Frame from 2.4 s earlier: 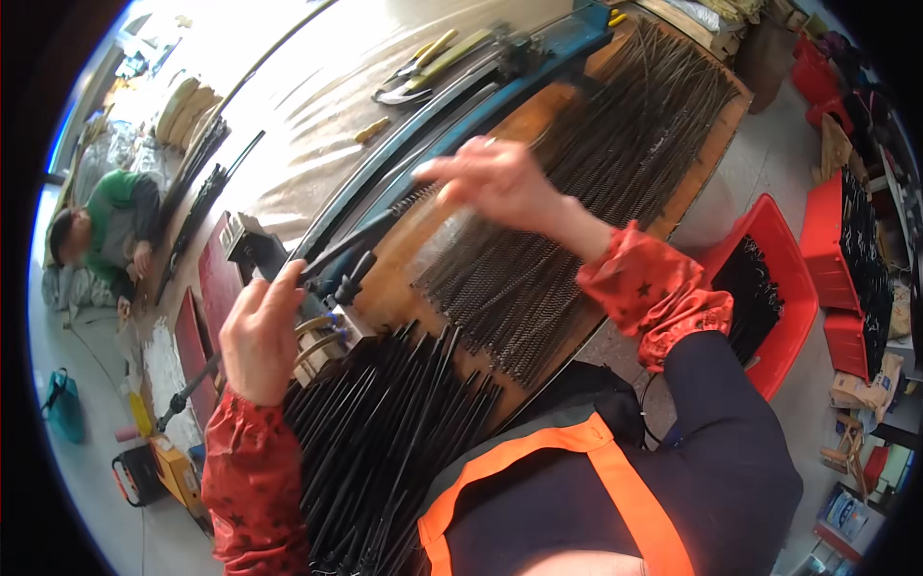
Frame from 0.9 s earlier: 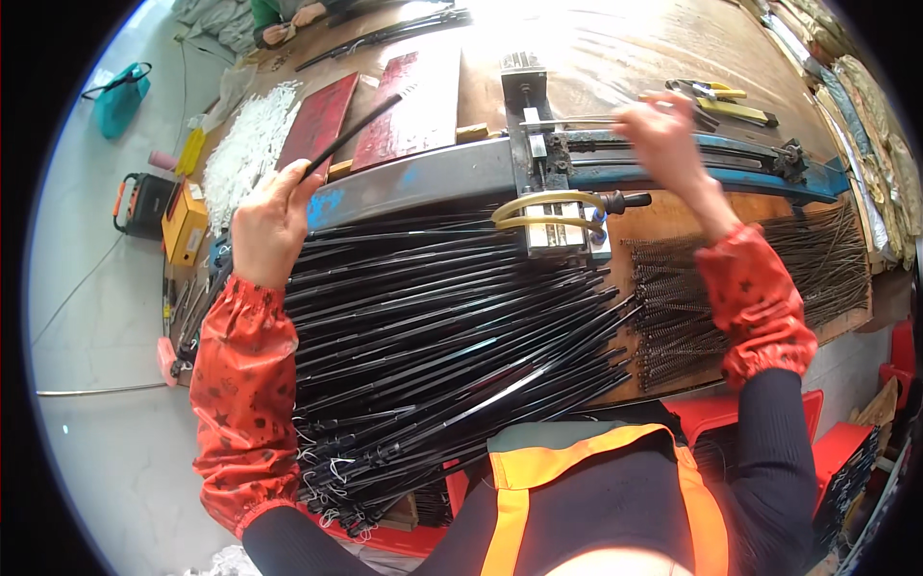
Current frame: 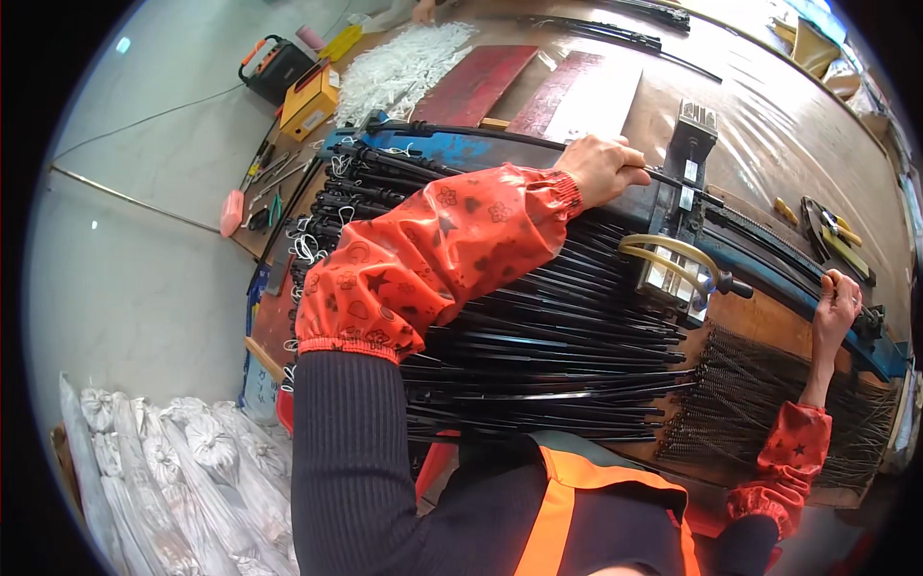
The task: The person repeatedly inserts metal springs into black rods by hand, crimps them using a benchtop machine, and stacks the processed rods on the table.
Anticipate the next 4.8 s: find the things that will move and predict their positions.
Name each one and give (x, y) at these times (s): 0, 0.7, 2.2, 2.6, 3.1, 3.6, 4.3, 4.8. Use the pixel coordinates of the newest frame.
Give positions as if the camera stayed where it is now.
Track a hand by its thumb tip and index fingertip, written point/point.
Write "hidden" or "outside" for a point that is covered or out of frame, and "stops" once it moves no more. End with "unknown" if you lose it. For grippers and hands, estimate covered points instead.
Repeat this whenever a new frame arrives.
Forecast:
black rod: (555, 147) (578, 157) hidden hidden hidden hidden hidden hidden
black rod: hidden hidden (579, 343) (651, 333) (766, 279) (792, 289) (767, 286) (749, 282)
long metal spring: hidden hidden hidden hidden (833, 398) (851, 418) (839, 402) (817, 409)
left hand: (649, 178)/(643, 167) (644, 174)/(638, 165) (613, 351)/(633, 339) (679, 355)/(696, 347) (778, 320)/(793, 315) (799, 323)/(813, 319) (775, 317)/(797, 314) (756, 312)/(777, 314)
right hand: (829, 275)/(832, 276) (732, 296)/(739, 284) (703, 368)/(708, 358) (717, 382)/(744, 350) (829, 366)/(845, 357) (874, 406)/(874, 409) (863, 385)/(863, 386) (807, 411)/(817, 390)

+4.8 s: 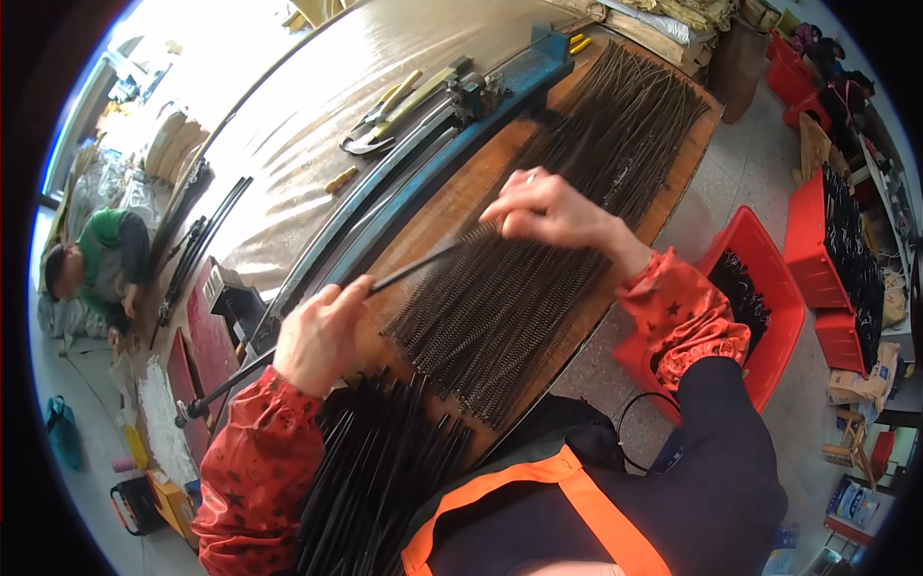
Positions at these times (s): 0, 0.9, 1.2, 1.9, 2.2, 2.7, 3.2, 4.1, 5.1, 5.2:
black rod: (320, 320) (180, 395) (150, 429) (187, 467) (216, 412) (227, 405) (228, 395) (226, 392) hidden hidden
long metal spring: (512, 219) (384, 203) (343, 229) (272, 284) (339, 225) (356, 208) (367, 201) hidden hidden hidden
left hand: (357, 309)/(369, 279) (199, 361)/(189, 345) (153, 400)/(142, 386) (192, 453)/(182, 443) (244, 370)/(241, 362) (252, 352)/(250, 349) (259, 346)/(254, 342) (246, 344)/(242, 345) (394, 430)/(387, 433) (394, 431)/(390, 428)
right hand: (504, 240)/(489, 216) (412, 217)/(403, 205) (268, 293)/(270, 291) (286, 265)/(284, 266) (385, 154)/(385, 153) (400, 147)/(400, 145) (415, 142)/(415, 136) (356, 314)/(346, 293) (418, 344)/(413, 337) (420, 341)/(418, 332)

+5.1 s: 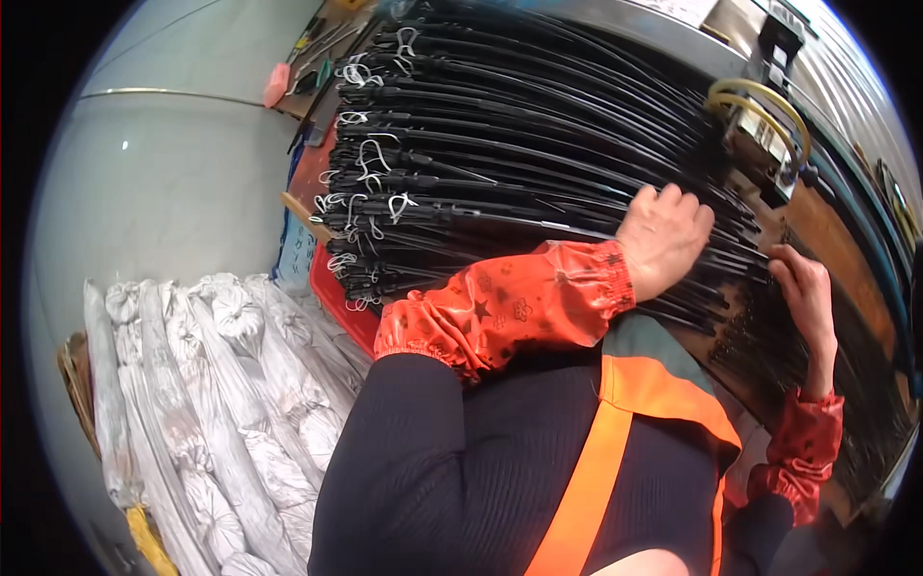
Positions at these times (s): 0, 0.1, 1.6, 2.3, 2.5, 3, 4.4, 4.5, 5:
black rod: (591, 233) (590, 232) (851, 197) (839, 139) (821, 115) hidden outside outside outside
long metal spring: hidden hidden (888, 373) (881, 348) (884, 299) (880, 177) outside outside (833, 158)
left hand: (695, 238)/(691, 230) (701, 242)/(701, 235) (850, 234)/(862, 234) (835, 170)/(855, 182) (825, 141)/(848, 151) unknown
right hand: (775, 264)/(775, 254) (778, 267)/(777, 259) (891, 336)/(908, 336) (867, 313)/(894, 303) (874, 301)/(889, 292) (859, 181)/(851, 170) (760, 27)/(750, 23) (727, 29)/(722, 32) (892, 222)/(890, 220)

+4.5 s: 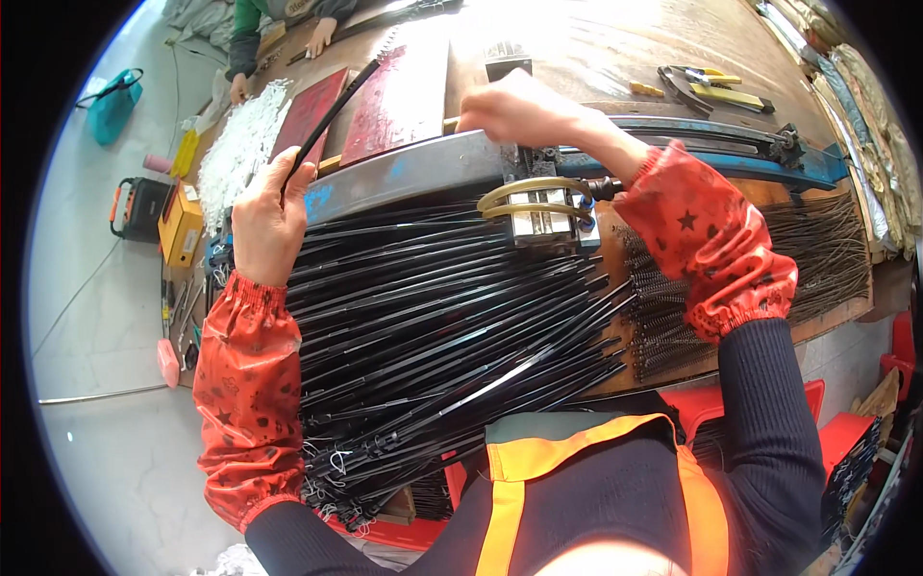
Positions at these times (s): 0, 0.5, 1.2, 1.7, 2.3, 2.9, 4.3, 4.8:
black rod: (281, 184) (325, 178) (396, 152) (415, 143) (415, 139) (491, 382) hidden hidden
long metal spring: (418, 32) (620, 124) (652, 121) hidden hidden hidden hidden hidden
left hand: (307, 167)/(297, 149) (383, 161)/(399, 140) (489, 132)/(482, 123) (487, 130)/(477, 119) (481, 120)/(473, 114) (552, 349)/(548, 345) (599, 344)/(591, 336) (582, 357)/(594, 335)
right hand: (465, 119)/(464, 121) (703, 117)/(701, 116) (725, 127)/(727, 126) (658, 193)/(656, 170) (636, 248)/(648, 225) (635, 279)/(636, 265) (658, 275)/(647, 270) (652, 308)/(638, 283)

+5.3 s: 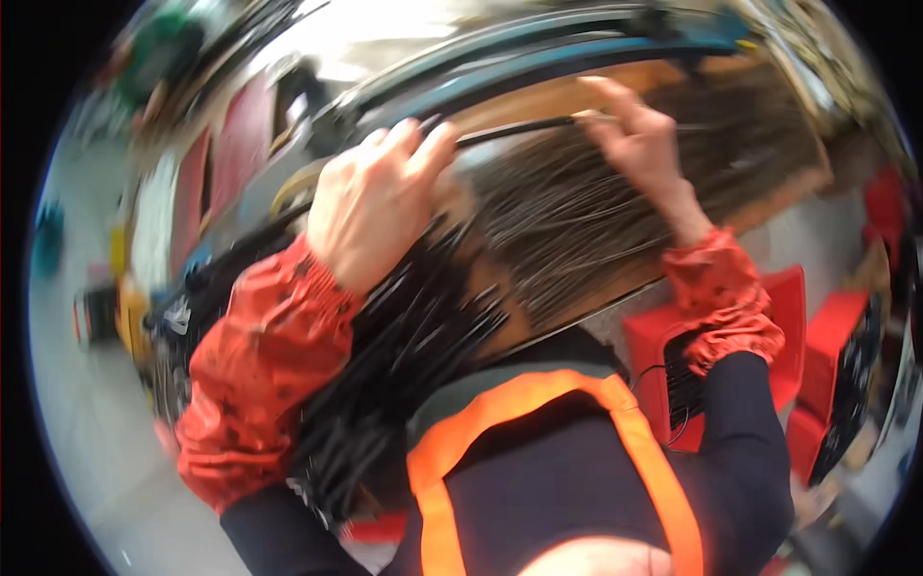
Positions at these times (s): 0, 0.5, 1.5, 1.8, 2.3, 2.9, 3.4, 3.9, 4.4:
black rod: (368, 180) (441, 94) (328, 138) (297, 149) (129, 225) (153, 265) (229, 202) (233, 203) (236, 196)
long metal spring: hidden (674, 109) (573, 109) (534, 85) (258, 66) (215, 102) (472, 47) (471, 54) hidden
left hand: (430, 165)/(445, 137) (458, 104)/(520, 72) (359, 138)/(384, 106) (312, 154)/(334, 121) (139, 207)/(130, 184) (159, 260)/(152, 241) (281, 161)/(286, 147) (290, 153)/(286, 147) (284, 153)/(282, 150)
right hand: (573, 125)/(581, 74) (623, 90)/(629, 65) (519, 112)/(509, 82) (486, 95)/(485, 62) (284, 104)/(280, 104) (286, 140)/(285, 141) (552, 19)/(552, 19) (544, 22)/(552, 20) (479, 95)/(462, 73)

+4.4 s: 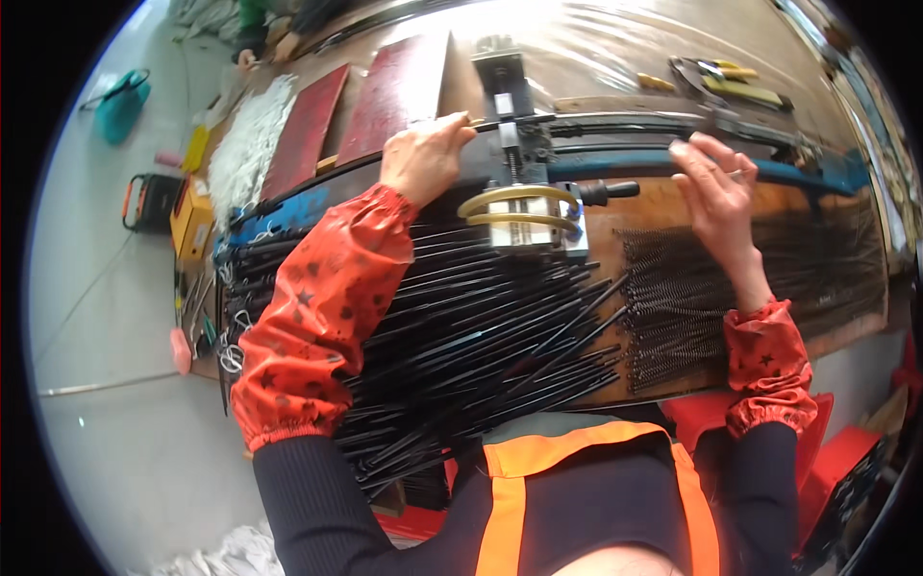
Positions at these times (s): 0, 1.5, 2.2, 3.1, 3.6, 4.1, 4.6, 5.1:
black rod: hidden (482, 389) (559, 288) (675, 180) (664, 200) (648, 200) (625, 197) (571, 165)
long metal spring: hidden hidden hidden (826, 255) (817, 281) (808, 270) (796, 274) (769, 244)
left hand: (469, 131)/(464, 125) (545, 340)/(539, 337) (564, 292)/(592, 277) (696, 201)/(712, 189) (687, 218)/(716, 205) (675, 219)/(711, 202) (647, 217)/(686, 205) (594, 180)/(638, 165)
right hand: (679, 175)/(677, 150) (633, 267)/(630, 253) (683, 265)/(709, 217) (836, 232)/(843, 232) (834, 252)/(840, 252) (826, 245)/(829, 242) (725, 249)/(744, 215) (731, 229)/(737, 201)

